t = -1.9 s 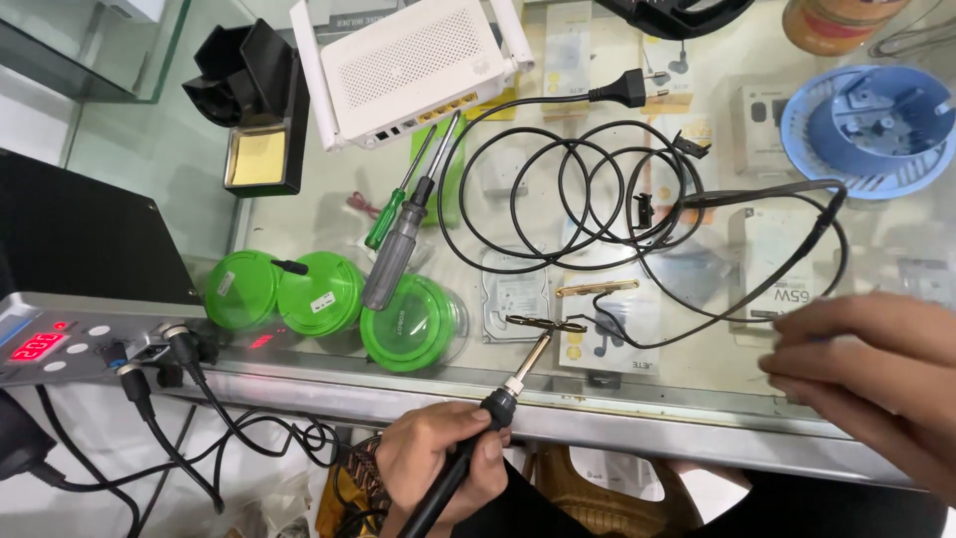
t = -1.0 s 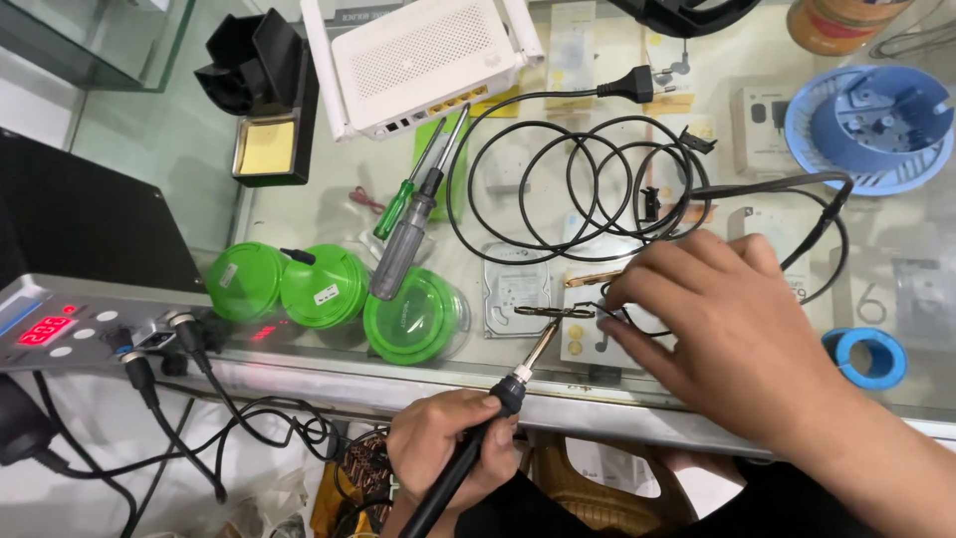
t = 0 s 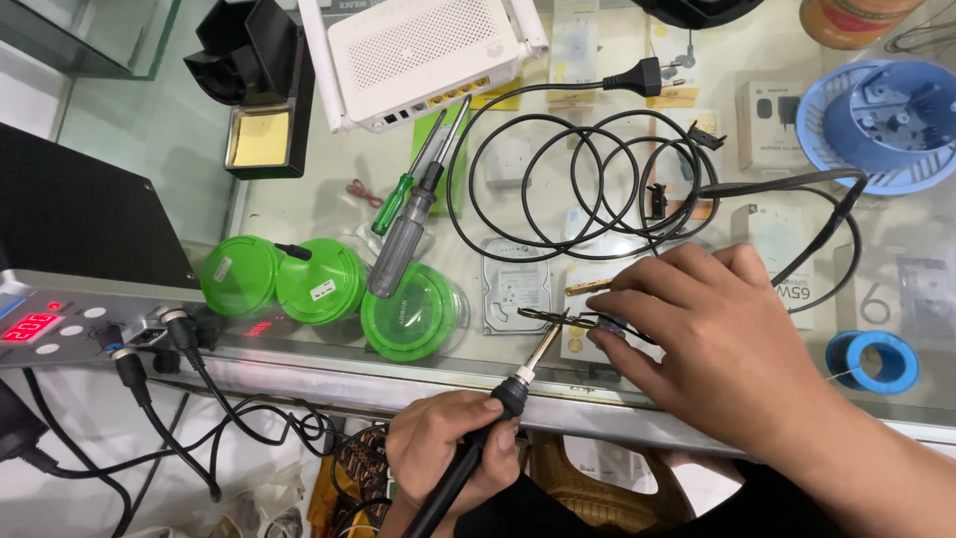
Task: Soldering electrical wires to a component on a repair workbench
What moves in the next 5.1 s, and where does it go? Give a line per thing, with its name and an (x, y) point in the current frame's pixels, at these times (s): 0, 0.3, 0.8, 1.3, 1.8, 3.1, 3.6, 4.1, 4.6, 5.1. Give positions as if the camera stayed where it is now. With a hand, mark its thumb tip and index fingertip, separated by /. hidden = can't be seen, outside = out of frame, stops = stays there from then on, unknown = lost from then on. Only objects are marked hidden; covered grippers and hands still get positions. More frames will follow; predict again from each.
right hand: (591, 330)/(599, 308) (599, 328)/(607, 314) stops

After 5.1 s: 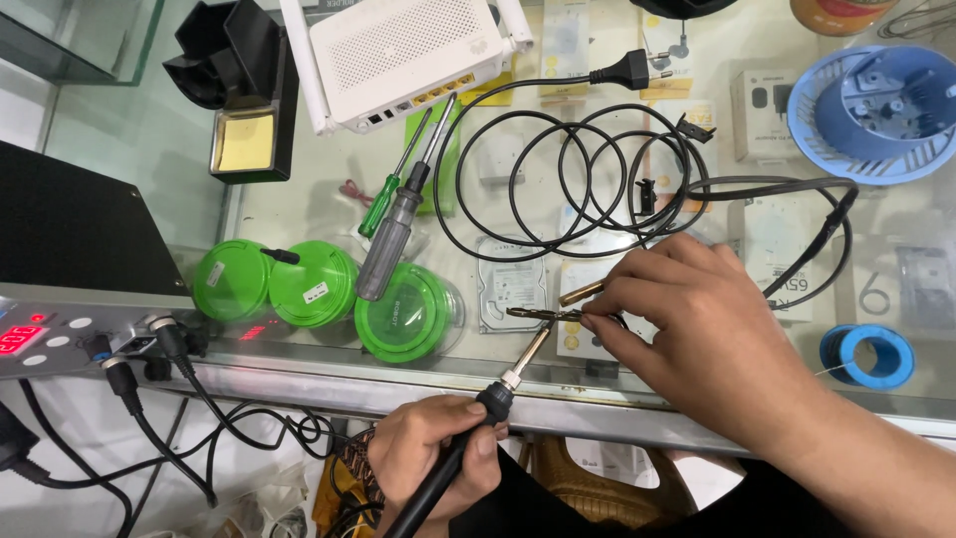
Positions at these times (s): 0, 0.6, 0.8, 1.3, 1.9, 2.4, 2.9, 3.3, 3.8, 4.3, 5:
black soldering iron: (476, 421) (477, 425) (479, 421) (477, 422) (440, 424) (462, 429) (468, 429) (460, 429) (417, 429) (425, 421) (446, 427)
dark metal contact strip: (544, 314) (545, 315) (545, 313) (545, 313) (547, 316) (545, 327) (545, 330) stops
left hand: (487, 434)/(475, 412) (483, 432)/(471, 411) (488, 430)/(478, 410) (485, 436)/(473, 414) (438, 424)/(432, 409) (465, 432)/(462, 417) (472, 431)/(466, 414) (462, 432)/(459, 417) (406, 426)/(410, 411) (416, 416)/(416, 403) (447, 416)/(448, 408)
right hand: (589, 323)/(596, 320) (589, 322)/(596, 320) (588, 324)/(598, 322) (589, 324)/(596, 322) (591, 324)/(605, 327) (587, 339)/(603, 336) (587, 337)/(601, 337) (587, 339)/(601, 339) (589, 344)/(596, 339) (587, 331)/(589, 326) (586, 344)/(591, 324)

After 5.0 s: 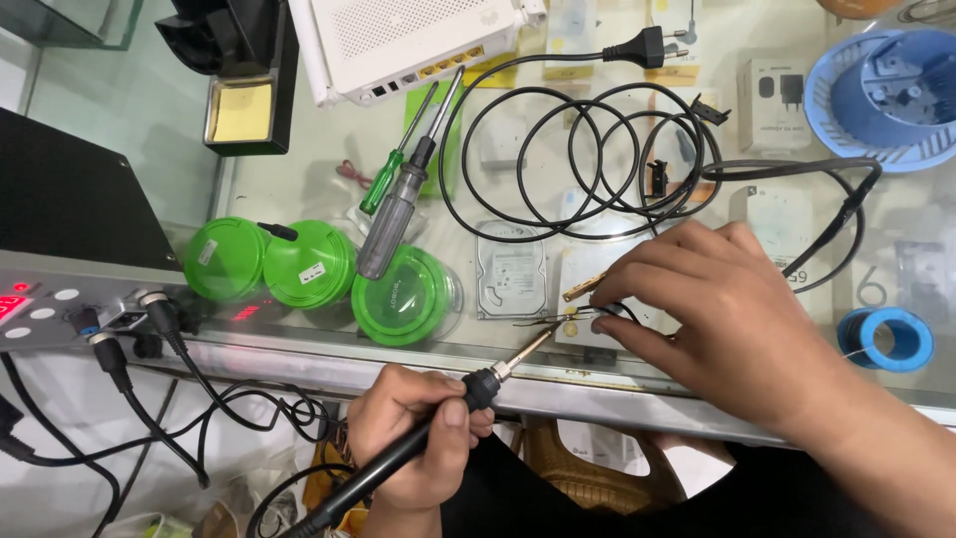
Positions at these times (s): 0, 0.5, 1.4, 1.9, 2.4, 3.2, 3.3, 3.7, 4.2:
black soldering iron: (453, 408) (457, 408) (459, 405) (401, 388) (397, 360) (415, 357) (418, 367) (438, 420) (423, 400)
brass contact strip: (587, 285) (584, 289) (583, 289) (585, 286) (604, 275) stops
blue solder wire spool: (886, 338) (886, 338) (886, 338) (886, 338) (886, 338) (917, 369) (863, 364) (629, 268) (637, 249)
left hand: (455, 397)/(454, 389) (457, 400)/(454, 390) (460, 399)/(455, 391) (386, 385)/(391, 374) (397, 366)/(381, 352) (424, 347)/(416, 340) (424, 358)/(417, 350) (452, 414)/(452, 403) (432, 391)/(426, 384)
right hand: (596, 326)/(602, 306) (593, 322)/(602, 317) (591, 320)/(596, 316) (600, 331)/(622, 303) unknown

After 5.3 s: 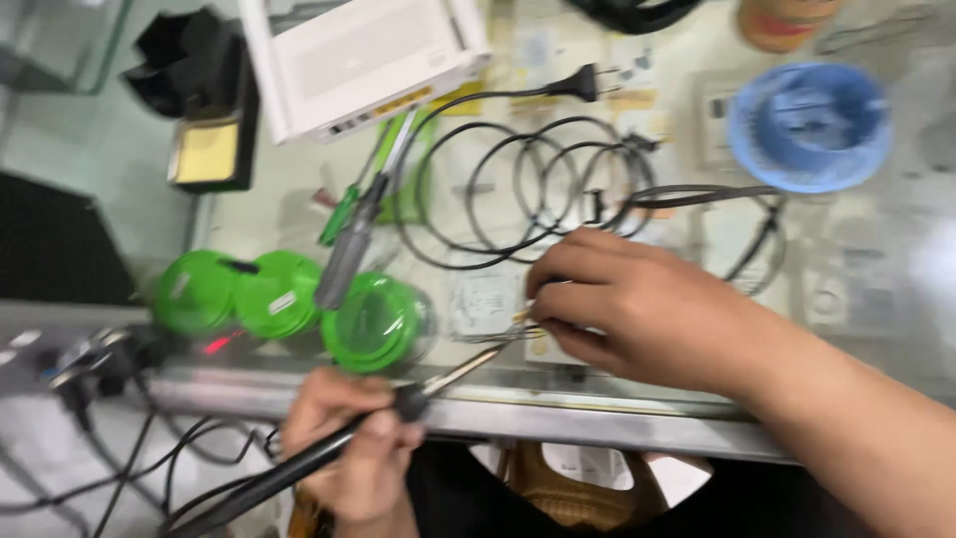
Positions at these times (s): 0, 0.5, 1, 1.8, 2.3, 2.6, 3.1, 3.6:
black soldering iron: (379, 418) (389, 396) (397, 376) (385, 372) (348, 404) stops
blue solder wire spool: hidden hidden (803, 387) (750, 371) stops
green-labeled flux box: hidden hidden hidden outside outside outside (931, 378) (903, 372)
right hand: (542, 323)/(538, 317) (704, 396)/(690, 393) (853, 473)/(844, 418) outside outside (617, 507)/(650, 487) (809, 370)/(890, 347) (900, 447)/(864, 380)

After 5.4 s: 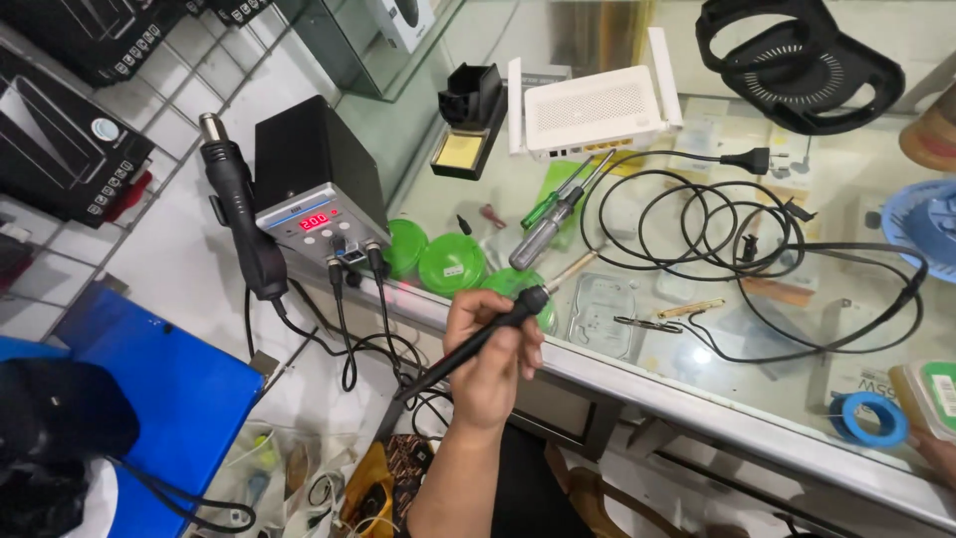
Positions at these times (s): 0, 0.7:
black soldering iron: (511, 318) (390, 158)
left hand: (514, 324)/(505, 312) (400, 132)/(402, 146)

